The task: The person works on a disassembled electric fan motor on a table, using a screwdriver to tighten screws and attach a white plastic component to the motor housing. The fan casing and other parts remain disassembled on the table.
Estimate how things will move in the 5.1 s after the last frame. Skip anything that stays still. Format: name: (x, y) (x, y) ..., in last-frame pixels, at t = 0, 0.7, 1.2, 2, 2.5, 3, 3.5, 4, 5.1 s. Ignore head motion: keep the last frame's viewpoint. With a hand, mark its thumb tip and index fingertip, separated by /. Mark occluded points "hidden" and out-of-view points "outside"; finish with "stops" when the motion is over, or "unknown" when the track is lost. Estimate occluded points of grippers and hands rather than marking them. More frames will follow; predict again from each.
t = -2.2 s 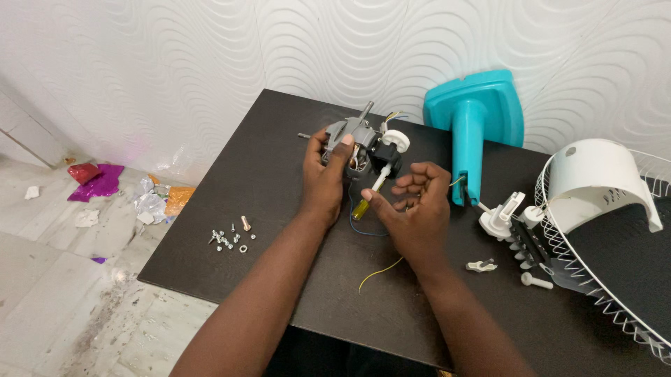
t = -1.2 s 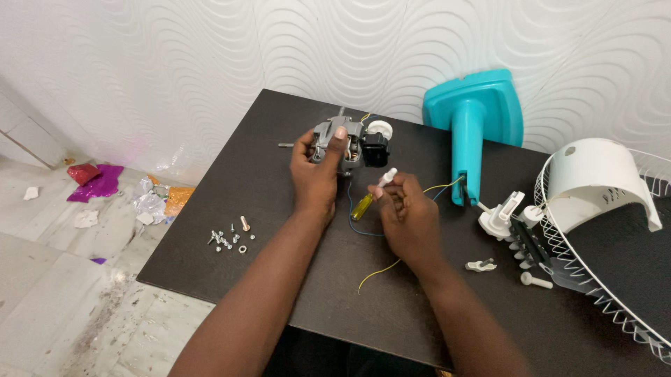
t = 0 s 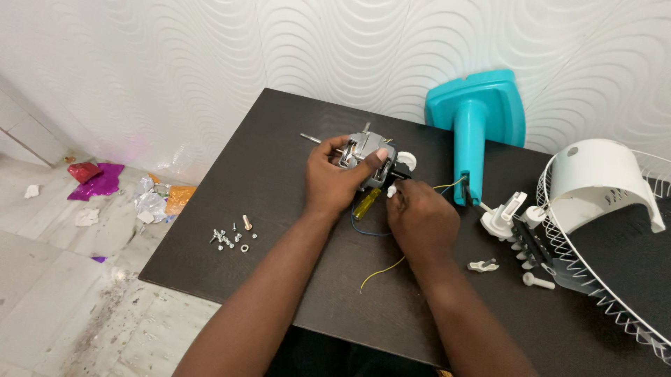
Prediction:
grey metal fan motor: (367, 156) (366, 156) (347, 144) (348, 145) (349, 145) (351, 144) (352, 146) (358, 146) (360, 151)
white plastic gear shaft: (392, 191) (361, 188) (361, 188) (370, 186) (366, 204) (382, 171) (385, 169) (386, 175) (383, 181)
yellow-handled screwdriver: (368, 201) (368, 201) (358, 210) (389, 186) stops
left hand: (382, 153)/(356, 142) (381, 148)/(354, 142) (352, 134)/(328, 131) (356, 135)/(331, 132) (357, 137)/(330, 134) (357, 136)/(332, 134) (357, 137)/(333, 133) (347, 135)/(341, 131) (343, 138)/(346, 134)
right hand: (394, 192)/(398, 188) (384, 190)/(390, 179) (345, 226)/(349, 194) (364, 222)/(357, 204) (364, 209)/(364, 195) (375, 195)/(376, 183) (381, 187)/(382, 177) (376, 193)/(419, 154) (368, 196)/(402, 156)

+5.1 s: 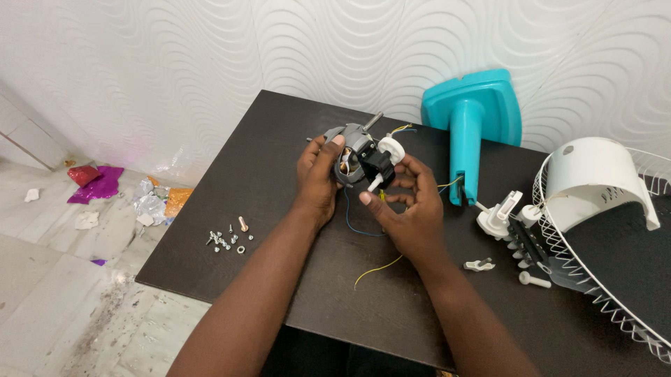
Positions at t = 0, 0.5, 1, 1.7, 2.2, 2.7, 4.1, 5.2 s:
left hand: (339, 139)/(342, 135) (339, 140)/(342, 138) (342, 139)/(336, 133) (340, 140)/(335, 133) (338, 140)/(334, 134) (338, 140)/(335, 134) (345, 137)/(334, 136) (368, 152)/(327, 133)
right hand: (364, 197)/(397, 157) (367, 196)/(403, 154) (372, 191)/(384, 198) (370, 192)/(364, 206) (370, 194)/(365, 206) (372, 192)/(367, 204) (376, 192)/(391, 157) (376, 192)/(386, 167)

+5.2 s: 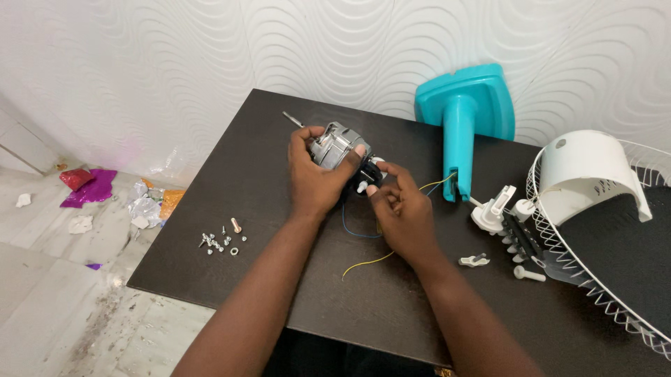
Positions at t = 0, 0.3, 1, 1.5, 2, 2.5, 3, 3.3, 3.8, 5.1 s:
grey metal fan motor: (340, 150) (339, 151) (337, 152) (333, 151) (334, 149) (333, 149) (332, 149) (326, 147) (334, 155) (334, 155)
left hand: (360, 151)/(319, 133) (361, 152)/(321, 132) (362, 155)/(326, 129) (360, 152)/(319, 130) (357, 153)/(316, 131) (354, 151)/(310, 132) (347, 148)/(304, 134) (339, 151)/(299, 139) (334, 141)/(284, 133) (503, 276)/(487, 233)
right hand: (369, 191)/(379, 165) (369, 190)/(376, 168) (363, 198)/(370, 171) (355, 209)/(370, 182) (362, 201)/(372, 182) (366, 198)/(374, 185) (390, 203)/(395, 197) (409, 218)/(415, 207) (422, 218)/(428, 207) (529, 276)/(561, 261)

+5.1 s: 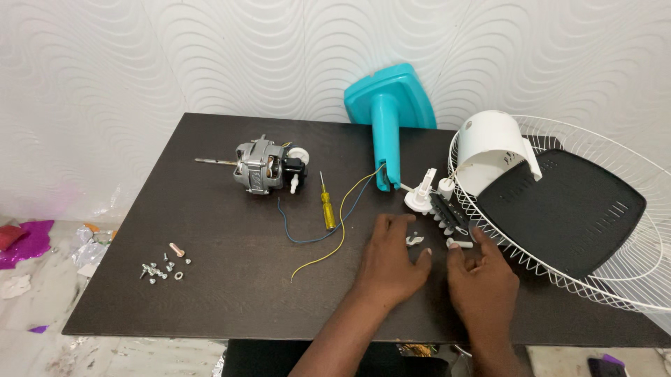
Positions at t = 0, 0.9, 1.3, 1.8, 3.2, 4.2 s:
black plastic gearbox cover: hidden (456, 224) (442, 247) (441, 255) (323, 196) (294, 185)
black push-button switch assembly: (448, 213) (434, 213) (431, 218) stops
white plastic knob pin: (459, 244) (453, 242) (449, 250) hidden (454, 260) (454, 260)
left hand: (426, 254)/(410, 218) (422, 254)/(412, 221) (416, 250)/(409, 225) (410, 250)/(408, 228) (313, 203)/(312, 194) (264, 171)/(259, 179)
right hand: (451, 251)/(476, 233) (443, 254)/(457, 225) (434, 256)/(448, 237) (427, 258)/(447, 246) (326, 214)/(337, 186) (306, 188)/(306, 179)

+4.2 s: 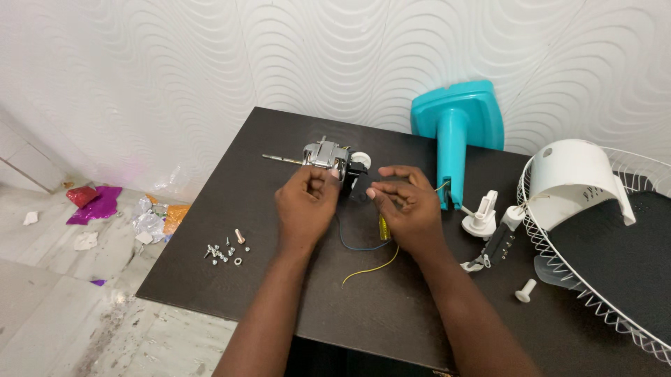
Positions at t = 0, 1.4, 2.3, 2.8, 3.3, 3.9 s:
grey metal fan motor: (328, 160) (333, 167) (333, 170) (334, 170) (331, 169) (328, 174)
left hand: (335, 174)/(328, 180) (347, 176)/(311, 152) (348, 177)/(312, 157) (348, 175)/(311, 155) (346, 176)/(311, 154) (341, 188)/(294, 165)
right hand: (373, 194)/(373, 185) (374, 189)/(375, 179) (372, 186)/(378, 167) (368, 190)/(373, 172) stops

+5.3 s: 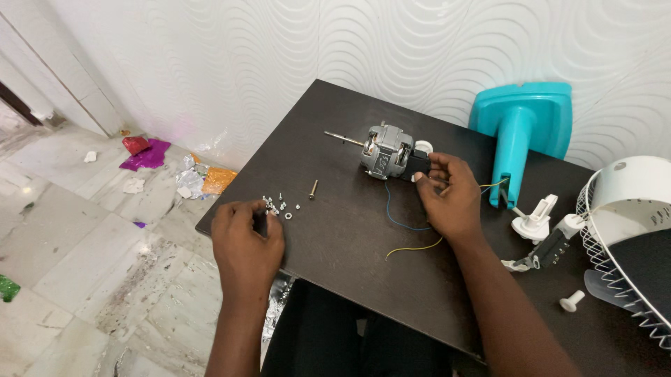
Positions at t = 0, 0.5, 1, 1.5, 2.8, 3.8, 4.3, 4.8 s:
white plastic gear shaft: (415, 180) (415, 180) (415, 180) (415, 180) (415, 180) (415, 180) (419, 171) (410, 161)
yellow-handled screwdriver: (439, 209) (439, 209) (439, 209) (439, 209) (439, 209) (439, 209) (439, 209) (435, 188)
black plastic gearbox cover: (417, 165) (418, 166) (419, 165) (419, 164) (416, 171) (416, 170) (421, 161) (411, 150)
small silver screw: (265, 213) (265, 210) hidden hidden (428, 173) (429, 169) hidden hidden
left hand: (271, 218)/(263, 206) (271, 210)/(265, 207) (363, 187)/(359, 182) (402, 178)/(397, 175) (408, 191)/(428, 147) (412, 188)/(425, 152) (414, 178)/(423, 141) (406, 166)/(411, 132)
right hand: (418, 178)/(431, 157) (420, 178)/(431, 157) (421, 177)/(431, 155) (431, 175)/(443, 157) (426, 180)/(432, 177) (428, 172)/(436, 171) (430, 182)/(442, 177) (423, 200)/(437, 186)

